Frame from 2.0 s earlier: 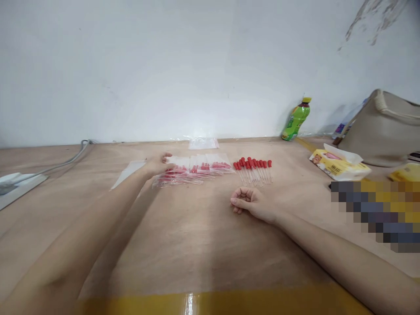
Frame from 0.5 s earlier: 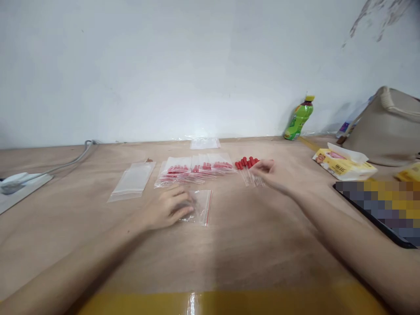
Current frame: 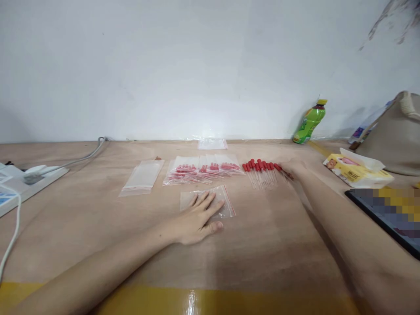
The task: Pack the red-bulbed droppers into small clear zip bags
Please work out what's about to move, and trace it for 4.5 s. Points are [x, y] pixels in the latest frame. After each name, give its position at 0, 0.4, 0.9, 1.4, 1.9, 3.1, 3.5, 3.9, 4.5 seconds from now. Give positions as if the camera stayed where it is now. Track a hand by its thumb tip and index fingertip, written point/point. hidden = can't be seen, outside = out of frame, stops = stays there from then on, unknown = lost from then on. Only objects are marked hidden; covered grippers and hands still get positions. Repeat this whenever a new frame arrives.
small clear zip bag: [210, 202] [213, 203] [214, 202] hidden hidden [217, 207] [222, 211] [221, 210] [221, 206]
red-bulbed dropper: [282, 171] [271, 176] [254, 184] [251, 186] [249, 187] [228, 205] [231, 205] [228, 208] [226, 205]

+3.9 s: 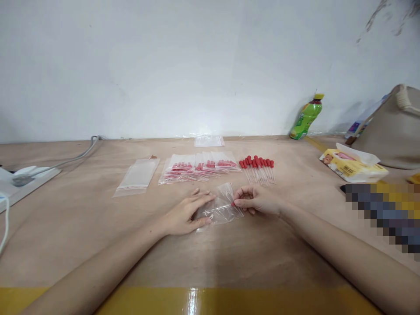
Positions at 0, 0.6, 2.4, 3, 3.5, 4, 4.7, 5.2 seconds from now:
small clear zip bag: [217, 208] [217, 205] [222, 200] stops
red-bulbed dropper: hidden [273, 169] hidden [281, 162] [253, 183] [245, 189] [229, 199] [222, 203]
left hand: [210, 221]/[217, 196] [211, 218]/[217, 195] [208, 210]/[209, 206] [208, 210]/[213, 201] [208, 210]/[213, 198] [208, 211]/[214, 197] [209, 211]/[214, 197] [209, 210]/[210, 203]

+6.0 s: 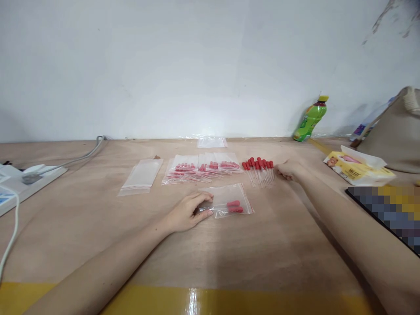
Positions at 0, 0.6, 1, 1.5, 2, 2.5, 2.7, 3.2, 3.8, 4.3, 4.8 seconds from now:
red-bulbed dropper: [272, 171] [282, 162] [260, 182] [237, 201] [226, 201] stops
red-bulbed dropper: hidden hidden hidden hidden hidden hidden hidden [270, 170] [270, 170] [279, 157] [259, 181]

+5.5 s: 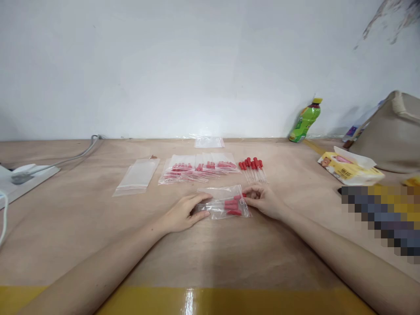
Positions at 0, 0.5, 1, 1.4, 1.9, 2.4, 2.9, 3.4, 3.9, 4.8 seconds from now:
small clear zip bag: [222, 202] [222, 202] [222, 202] [222, 203] [223, 204] [223, 203] [222, 203] [222, 204] [222, 205] [214, 205]
red-bulbed dropper: [232, 199] [221, 198] [221, 199] [221, 198] [221, 200] [222, 200] [222, 200] hidden hidden hidden
red-bulbed dropper: hidden [262, 170] [262, 169] [260, 163] [257, 178] [256, 181] [235, 194] [224, 198] [222, 196] hidden
left hand: [209, 212]/[215, 197] [209, 212]/[215, 198] [209, 212]/[215, 199] [208, 213]/[214, 200] [209, 215]/[215, 201] [209, 215]/[215, 201] [209, 215]/[215, 196] [209, 215]/[215, 197] [209, 215]/[215, 197] [209, 199]/[211, 194]
right hand: [242, 198]/[242, 196] [241, 192]/[241, 196] [257, 168]/[264, 171] [257, 162]/[263, 168] [251, 178]/[263, 165] [253, 178]/[264, 172] [244, 194]/[243, 192] [236, 195]/[233, 192] [237, 191]/[236, 194] [227, 211]/[221, 199]

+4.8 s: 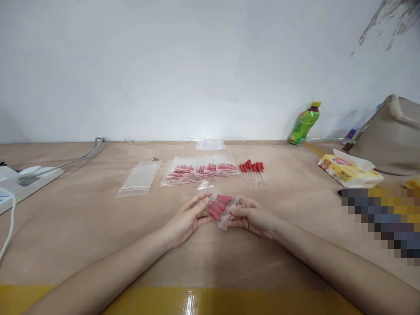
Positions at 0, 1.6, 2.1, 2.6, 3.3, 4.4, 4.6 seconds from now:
small clear zip bag: [215, 206] [160, 170] stops
small clear zip bag: hidden [131, 182] [126, 188] [200, 243] [215, 217] [219, 212] [218, 214]
red-bulbed dropper: hidden [264, 171] [264, 171] [264, 171] [265, 162] [236, 213] [230, 215]
left hand: [211, 200]/[213, 196] [136, 175]/[129, 175] [142, 199]/[136, 205] [197, 240]/[215, 226] [215, 229]/[222, 212] [223, 228]/[225, 203] [222, 229]/[225, 205]
right hand: [229, 212]/[223, 200] [236, 203]/[235, 199] [251, 182]/[252, 181] unknown

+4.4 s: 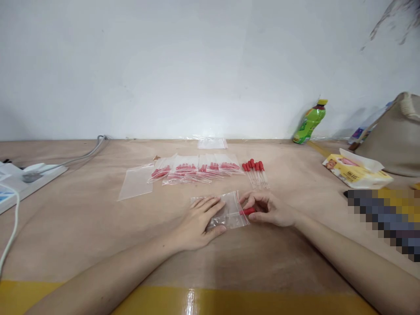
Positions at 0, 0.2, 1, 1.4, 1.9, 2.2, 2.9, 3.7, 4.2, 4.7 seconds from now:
small clear zip bag: [221, 212] [220, 213] [221, 209] [222, 210] [221, 206] [219, 201] [218, 201] [216, 201] [219, 201] [220, 201]
red-bulbed dropper: [240, 214] [233, 216] [226, 214] [220, 213] [219, 209] [218, 204] stops
red-bulbed dropper: hidden hidden hidden [262, 171] [263, 172] [268, 170] [228, 199] [226, 200] [218, 201] [219, 200]
red-bulbed dropper: hidden hidden hidden hidden hidden [272, 173] [272, 173] [272, 173] [272, 173] [257, 182]
left hand: [225, 228]/[227, 203] [224, 229]/[227, 205] [212, 221]/[221, 209] [212, 223]/[221, 208] [212, 218]/[220, 204] [211, 212]/[219, 200] [212, 212]/[217, 193] [213, 213]/[218, 193] [213, 213]/[218, 195] [212, 214]/[218, 197]
right hand: [251, 218]/[250, 213] [244, 218]/[243, 217] [236, 215]/[247, 216] [249, 190]/[249, 193] [259, 162]/[259, 163] [272, 151]/[274, 158] [237, 196]/[237, 196] [226, 201]/[229, 202] [247, 185]/[248, 184] unknown

